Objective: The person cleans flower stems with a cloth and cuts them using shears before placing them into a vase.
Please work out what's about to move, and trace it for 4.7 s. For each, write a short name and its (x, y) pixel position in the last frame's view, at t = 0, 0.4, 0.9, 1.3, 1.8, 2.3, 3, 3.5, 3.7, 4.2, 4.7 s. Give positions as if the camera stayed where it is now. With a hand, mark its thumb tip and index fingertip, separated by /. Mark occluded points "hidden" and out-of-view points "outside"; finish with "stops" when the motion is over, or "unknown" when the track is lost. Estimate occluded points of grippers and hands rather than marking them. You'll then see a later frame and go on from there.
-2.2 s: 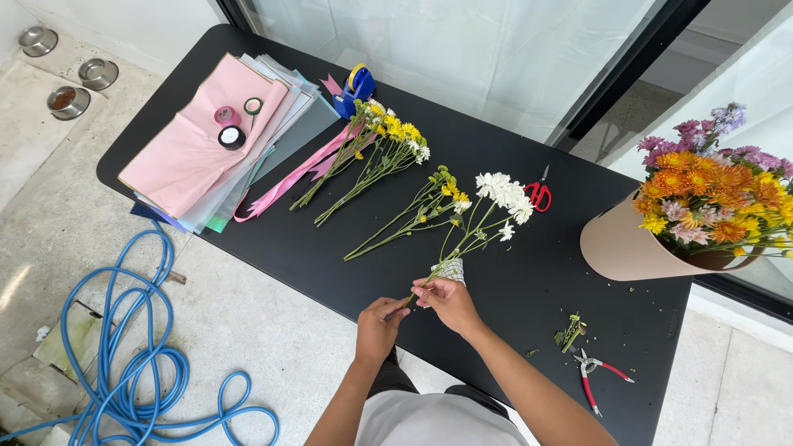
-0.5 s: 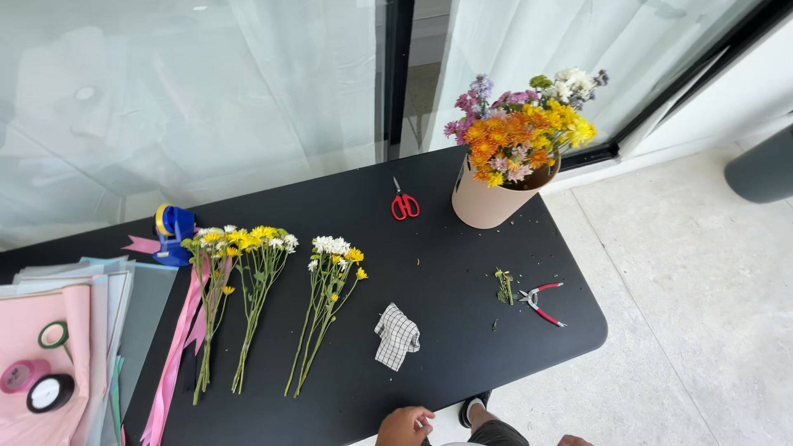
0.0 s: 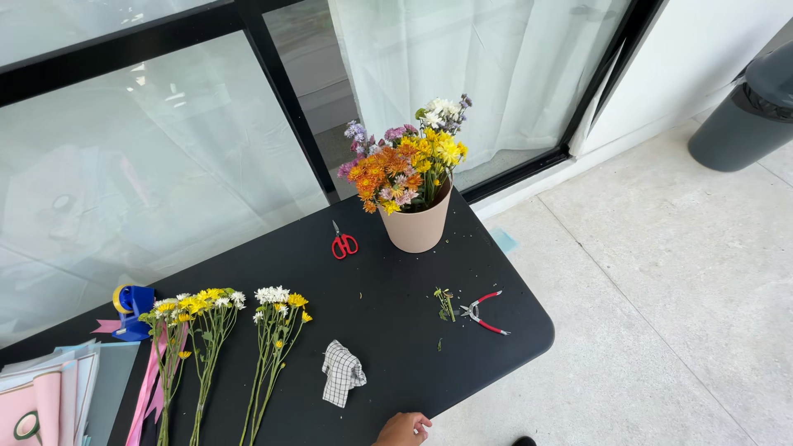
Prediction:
white chrysanthemum stem: (440, 120) (440, 120) (440, 120) (440, 120) (440, 120) (433, 120) (428, 148) (439, 110) (425, 139) (431, 126) (438, 84)
left hand: (427, 435)/(431, 430) (538, 400)/(540, 396) (529, 242)/(534, 233) (504, 180)/(503, 165) (463, 174)/(449, 155) (453, 183)/(435, 167) (447, 194)/(419, 186) (459, 181)/(429, 190) (457, 171)/(427, 187) (432, 196)/(414, 208) (438, 194)/(418, 206)

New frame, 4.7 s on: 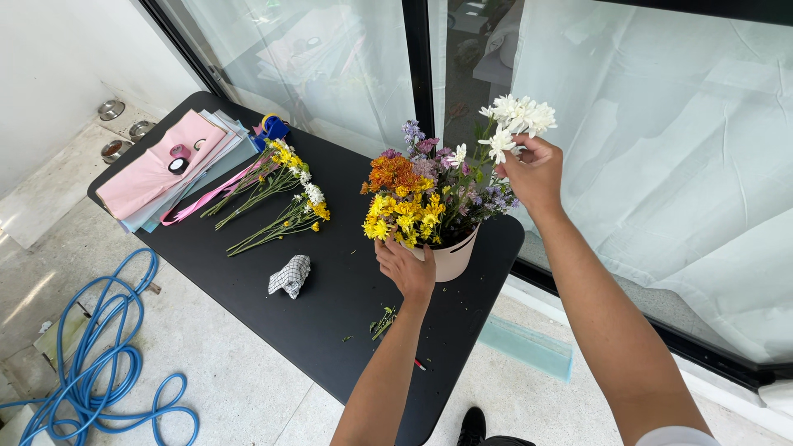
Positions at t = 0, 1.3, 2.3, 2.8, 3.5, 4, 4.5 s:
white chrysanthemum stem: (498, 155) (196, 415) outside outside outside (69, 403) (53, 361)
black and white checked cloth: (290, 276) (290, 276) (290, 276) (290, 276) (290, 276) (293, 283) (241, 308)
left hand: (424, 246)/(393, 237) (266, 444)/(268, 429) outside outside outside (137, 403)/(129, 405) (118, 352)/(112, 355)
right hand: (506, 156)/(507, 148) (174, 395)/(178, 388) outside outside outside/(255, 428) (275, 297)/(286, 268) (209, 297)/(226, 290)

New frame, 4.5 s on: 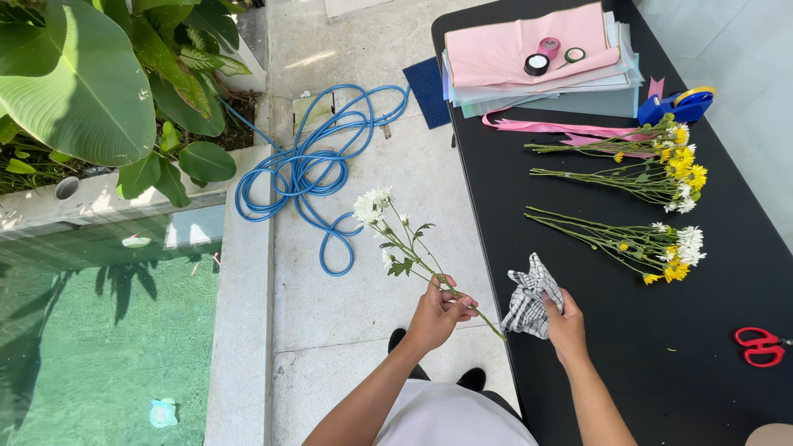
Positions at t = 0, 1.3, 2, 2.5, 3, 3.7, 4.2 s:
white chrysanthemum stem: (419, 258) (447, 196) (480, 201) (470, 190) (505, 206) (467, 171) (496, 183)
black and white checked cloth: (533, 299) (505, 291) (507, 304) (507, 351) (509, 320) (575, 356) (598, 344)
left hand: (467, 298)/(456, 291) (487, 259)/(477, 245) (494, 276)/(493, 259) (502, 258)/(498, 245) (506, 285)/(521, 272) (498, 232)/(491, 217) (518, 248)/(510, 232)
right hand: (549, 293)/(556, 287) (511, 305)/(523, 286) (508, 313)/(516, 300) (518, 346)/(527, 336) (518, 329)/(523, 319) (580, 358)/(602, 352) (607, 349)/(623, 340)

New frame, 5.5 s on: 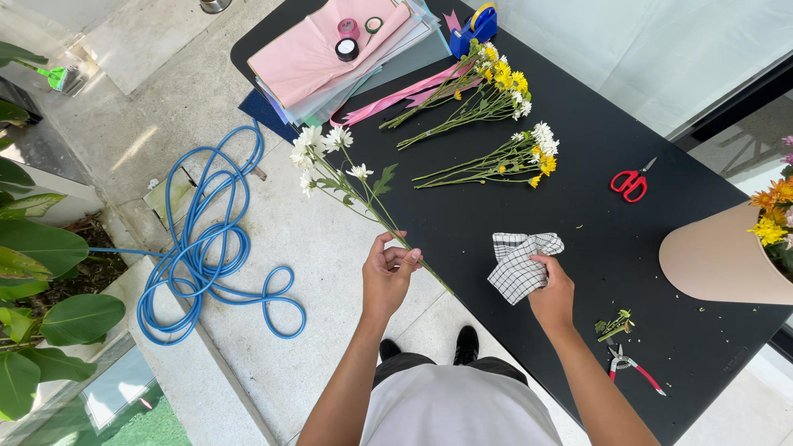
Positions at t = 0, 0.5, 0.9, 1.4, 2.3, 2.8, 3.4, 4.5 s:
white chrysanthemum stem: (368, 204) (419, 216) (453, 219) (489, 226) (498, 210) (552, 103) (557, 87) (503, 184)
left hand: (416, 249)/(403, 234) (444, 272)/(433, 251) (450, 291)/(447, 266) (430, 298)/(429, 270) (419, 276)/(425, 276) (510, 162)/(515, 170) (510, 131)/(514, 142) (455, 190)/(457, 181)
right hand: (531, 279)/(534, 260) (451, 293)/(447, 278) (445, 279)/(452, 267) (440, 279)/(443, 275) (455, 247)/(457, 249) (531, 132)/(529, 127) (540, 107)/(541, 104) (464, 190)/(469, 190)

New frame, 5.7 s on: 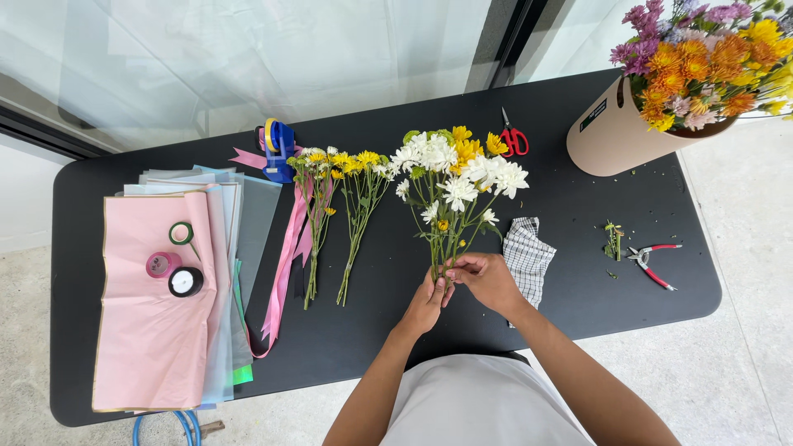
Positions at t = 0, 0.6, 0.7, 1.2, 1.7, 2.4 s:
white chrysanthemum stem: (471, 223) (490, 188) (495, 186) (485, 163) hidden hidden
bunch of yellow and white flowers: (440, 211) (460, 185) (466, 183) (458, 171) (448, 183) (482, 148)
left hand: (440, 274)/(454, 274) (441, 258)/(464, 273) (444, 256)/(466, 273) (457, 245)/(473, 257) (447, 252)/(471, 271) (473, 269)/(463, 255)
right hand: (447, 270)/(449, 268) (461, 253)/(473, 244) (463, 250)/(464, 244) (459, 240)/(447, 241) (451, 263)/(439, 257) (462, 261)/(454, 257)

